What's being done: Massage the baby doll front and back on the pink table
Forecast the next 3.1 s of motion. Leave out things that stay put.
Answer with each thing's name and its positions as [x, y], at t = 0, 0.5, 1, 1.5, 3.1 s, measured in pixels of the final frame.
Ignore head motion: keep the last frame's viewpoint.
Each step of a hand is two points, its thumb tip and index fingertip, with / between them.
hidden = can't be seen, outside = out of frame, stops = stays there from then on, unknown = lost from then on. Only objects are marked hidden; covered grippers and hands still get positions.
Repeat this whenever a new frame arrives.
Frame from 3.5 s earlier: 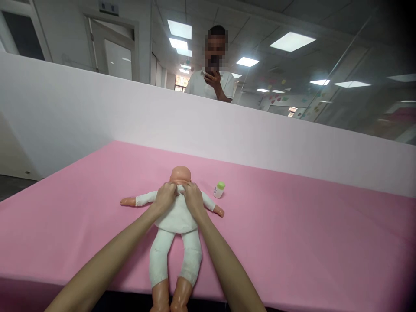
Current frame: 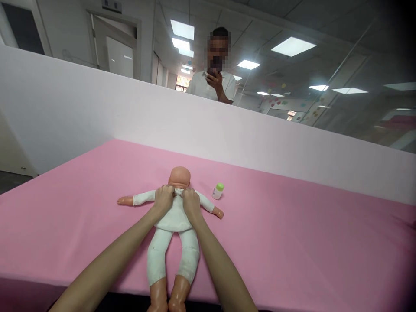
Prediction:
left hand: [172, 192]/[172, 197] [171, 199]/[173, 206] [172, 207]/[170, 215] [171, 207]/[171, 214] [186, 179]/[172, 165]
right hand: [183, 195]/[180, 197] [182, 201]/[180, 207] [184, 206]/[182, 213] [184, 208]/[184, 217] [196, 191]/[184, 194]

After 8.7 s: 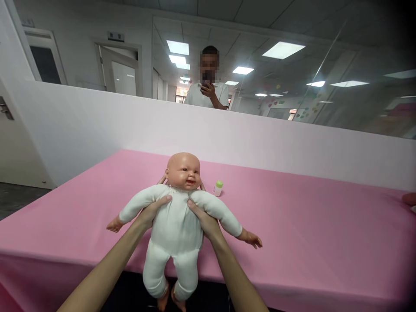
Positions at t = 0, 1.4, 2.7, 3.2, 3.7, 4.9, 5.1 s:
baby doll in white bodysuit: [177, 230] [178, 207] [180, 210] [179, 212] stops
left hand: [172, 191]/[177, 186] [167, 187]/[171, 196] [181, 169]/[183, 176] [176, 172]/[178, 179] [197, 162]/[197, 162] [186, 175]/[196, 174] [170, 179]/[181, 173]
right hand: [188, 201]/[191, 189] [192, 190]/[187, 195] unknown

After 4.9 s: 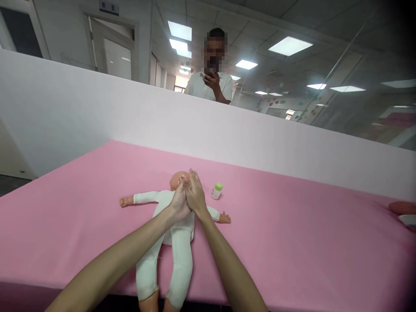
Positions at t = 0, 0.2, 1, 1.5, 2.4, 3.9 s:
left hand: [183, 177]/[195, 175] [165, 182]/[177, 174] [167, 176]/[186, 183] [184, 172]/[181, 179] [182, 173]/[179, 180] [182, 184]/[180, 181]
right hand: [182, 181]/[186, 170] [156, 203]/[171, 180] [190, 184]/[189, 178] [187, 175]/[185, 177] [186, 176]/[184, 178] [182, 187]/[184, 175]

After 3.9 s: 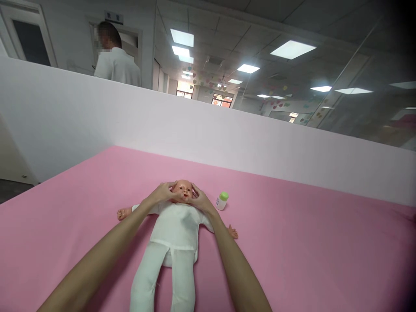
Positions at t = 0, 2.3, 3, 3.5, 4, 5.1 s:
left hand: [184, 194]/[181, 191] [169, 192]/[164, 181] [159, 214]/[155, 200] [128, 216]/[124, 216] [135, 198]/[132, 193] [128, 199]/[124, 201]
right hand: [184, 198]/[186, 184] [198, 193]/[203, 187] [199, 219]/[203, 217] [227, 227]/[230, 234] [223, 218]/[223, 221] [229, 213]/[230, 217]

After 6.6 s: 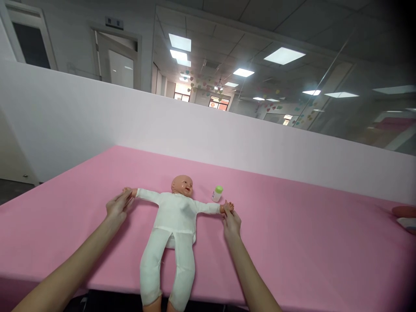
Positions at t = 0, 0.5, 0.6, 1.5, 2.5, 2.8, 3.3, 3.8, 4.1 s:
left hand: [132, 190]/[128, 191] [173, 219]/[175, 220] [172, 214]/[174, 215] [169, 207]/[170, 206] [139, 186]/[136, 186] [172, 215]/[175, 215] [139, 190]/[136, 190] [156, 193]/[152, 192] [173, 215]/[174, 219]
right hand: [224, 203]/[225, 206] [183, 226]/[176, 227] [185, 222]/[181, 223] [193, 214]/[191, 212] [220, 200]/[223, 201] [185, 223]/[180, 222] [219, 206]/[222, 207] [203, 205]/[206, 202] [184, 228]/[177, 228]

